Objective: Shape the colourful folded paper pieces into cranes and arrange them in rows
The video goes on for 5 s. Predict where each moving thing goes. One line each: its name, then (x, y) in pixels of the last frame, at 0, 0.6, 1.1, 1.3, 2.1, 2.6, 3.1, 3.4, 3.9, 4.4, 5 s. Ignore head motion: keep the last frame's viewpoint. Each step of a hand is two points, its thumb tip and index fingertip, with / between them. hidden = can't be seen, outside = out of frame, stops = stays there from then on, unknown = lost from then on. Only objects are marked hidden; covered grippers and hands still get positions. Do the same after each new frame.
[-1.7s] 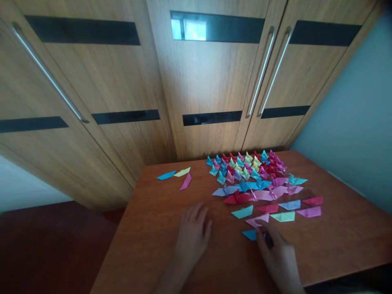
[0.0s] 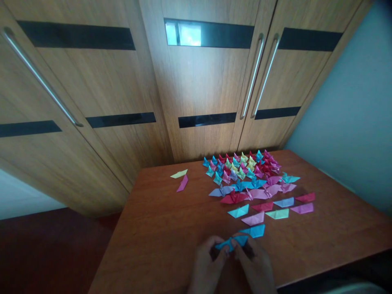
blue folded paper piece: (232, 243) (279, 228) stops
magenta folded paper piece: (183, 184) (183, 184) (183, 184) (183, 184) (183, 182) (183, 197) (209, 236) (218, 242) (300, 220) (297, 221) (294, 222)
left hand: (227, 246)/(228, 251) (234, 239)/(240, 239) (221, 240)/(226, 242) (221, 241)/(226, 241) (182, 187)/(180, 184) (180, 202)/(183, 198) (206, 236)/(207, 240) (217, 242)/(219, 247) (205, 234)/(210, 232) (201, 237)/(207, 235) (186, 214)/(188, 207)
right hand: (233, 242)/(232, 242) (286, 228)/(287, 226) (284, 223)/(288, 221) (284, 221)/(288, 221) (231, 230)/(225, 223) (219, 234)/(214, 228) (209, 237)/(209, 233) (222, 241)/(218, 242) (309, 221)/(307, 228) unknown

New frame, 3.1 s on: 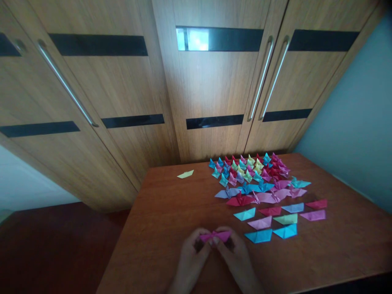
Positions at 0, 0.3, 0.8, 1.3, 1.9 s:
magenta folded paper piece: (216, 237) (225, 243) (311, 227) (308, 228) (305, 229)
left hand: (212, 236)/(213, 241) (223, 243)/(225, 249) (211, 234)/(216, 233) (207, 237)/(213, 236) (193, 213)/(194, 207)
right hand: (215, 238)/(215, 234) (228, 242)/(224, 243) (321, 229)/(318, 236) unknown

